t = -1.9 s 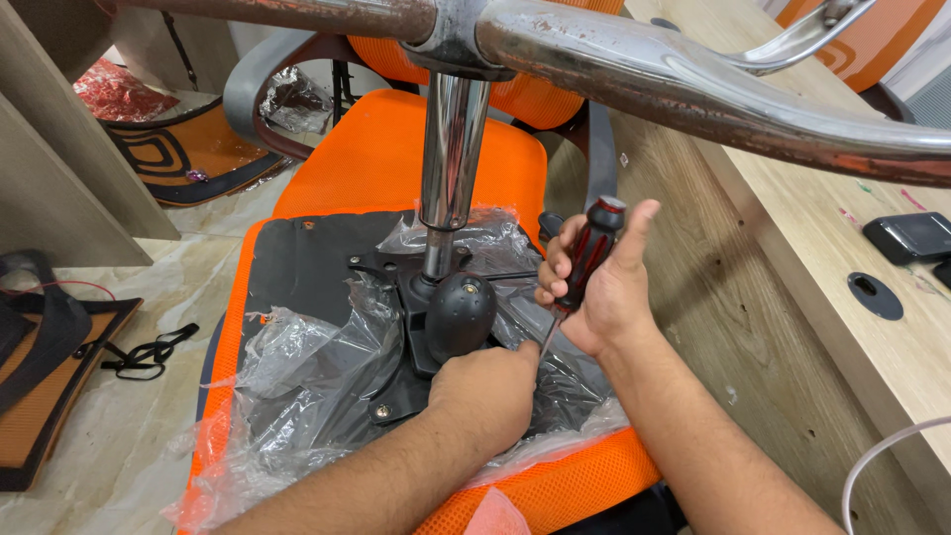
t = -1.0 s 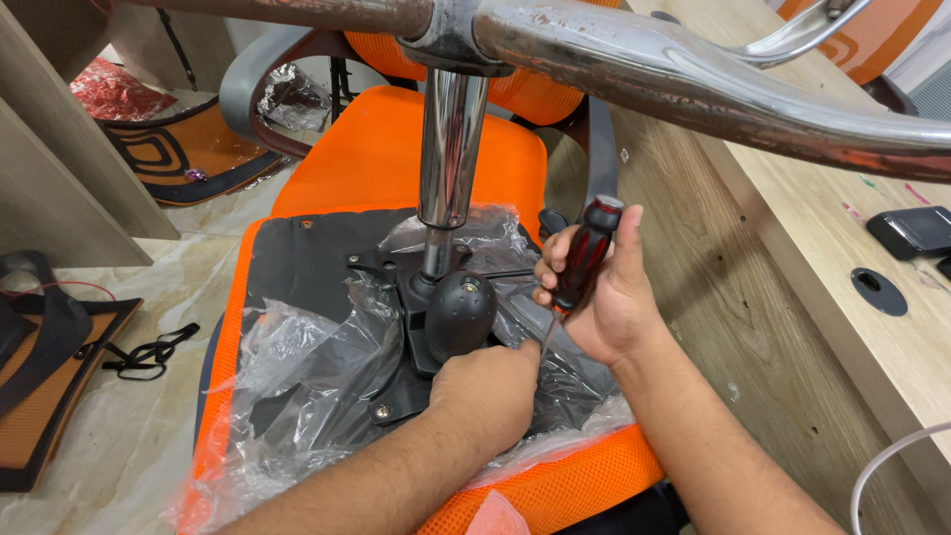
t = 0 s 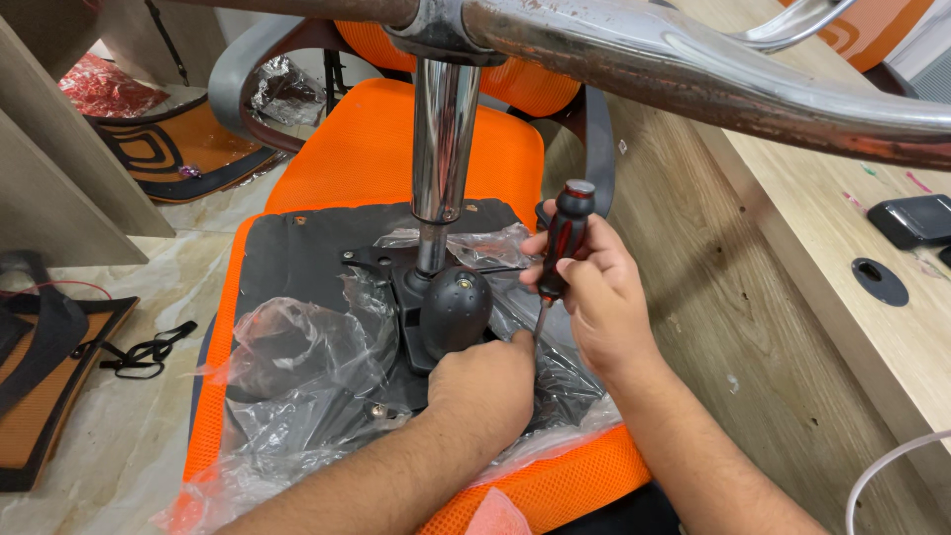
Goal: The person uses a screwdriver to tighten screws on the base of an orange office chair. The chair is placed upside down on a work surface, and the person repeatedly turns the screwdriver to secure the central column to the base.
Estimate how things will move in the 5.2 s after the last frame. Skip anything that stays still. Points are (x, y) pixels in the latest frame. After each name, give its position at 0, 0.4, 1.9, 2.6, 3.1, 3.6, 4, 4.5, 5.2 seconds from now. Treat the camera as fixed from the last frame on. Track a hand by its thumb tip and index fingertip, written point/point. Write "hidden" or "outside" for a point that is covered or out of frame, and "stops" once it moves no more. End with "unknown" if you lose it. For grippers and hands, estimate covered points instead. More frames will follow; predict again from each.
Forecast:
red and black screwdriver: (559, 260) (579, 269) (602, 274) (584, 264) (589, 265) (592, 265) (593, 268) (598, 268) (590, 265)
right hand: (567, 260)/(552, 209) (541, 265)/(582, 220) (575, 277)/(593, 248) (562, 268)/(579, 251) (557, 262)/(562, 257) (559, 268)/(565, 258) (552, 269)/(564, 277) (548, 275)/(564, 279) (570, 293)/(569, 272)

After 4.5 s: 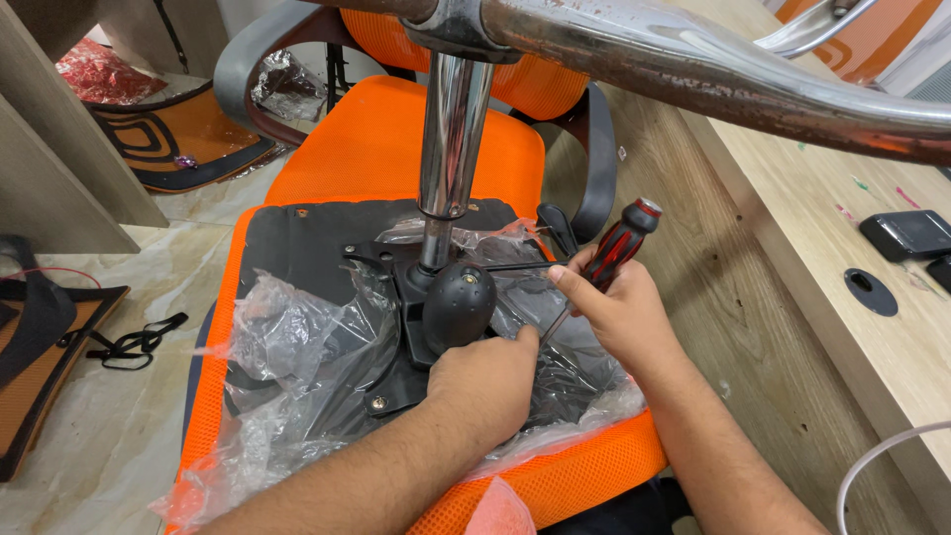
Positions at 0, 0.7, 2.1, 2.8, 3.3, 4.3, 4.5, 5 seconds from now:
right hand: (551, 273)/(566, 278) (574, 292)/(572, 272) (572, 291)/(567, 273) (554, 294)/(563, 281) (551, 281)/(568, 284) (551, 290)/(570, 283) (553, 285)/(557, 278) (554, 282)/(567, 264)

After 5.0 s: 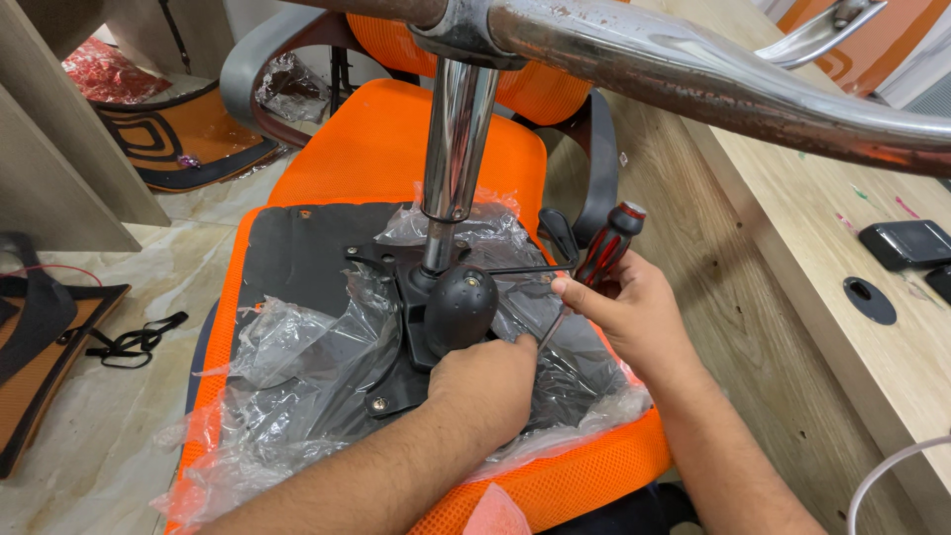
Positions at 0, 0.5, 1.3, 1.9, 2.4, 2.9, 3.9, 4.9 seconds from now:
right hand: (557, 286)/(570, 268) (580, 260)/(577, 251) (603, 271)/(575, 254) (619, 242)/(563, 255) (623, 228)/(565, 257) (597, 243)/(566, 259) (625, 238)/(574, 258) (620, 236)/(568, 258)

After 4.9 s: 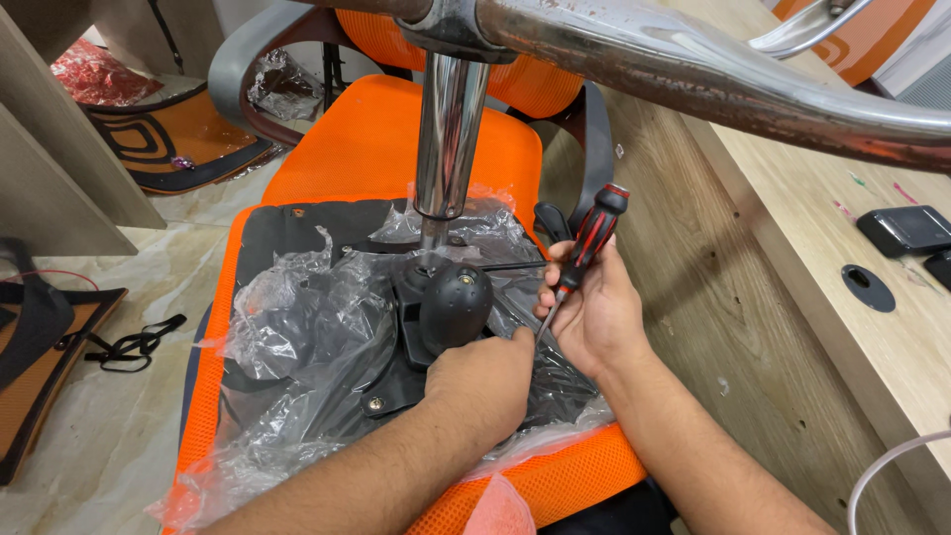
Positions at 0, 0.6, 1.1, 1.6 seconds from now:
right hand: (614, 233)/(561, 255) (625, 232)/(562, 257) (579, 241)/(551, 253) (585, 247)/(553, 253)

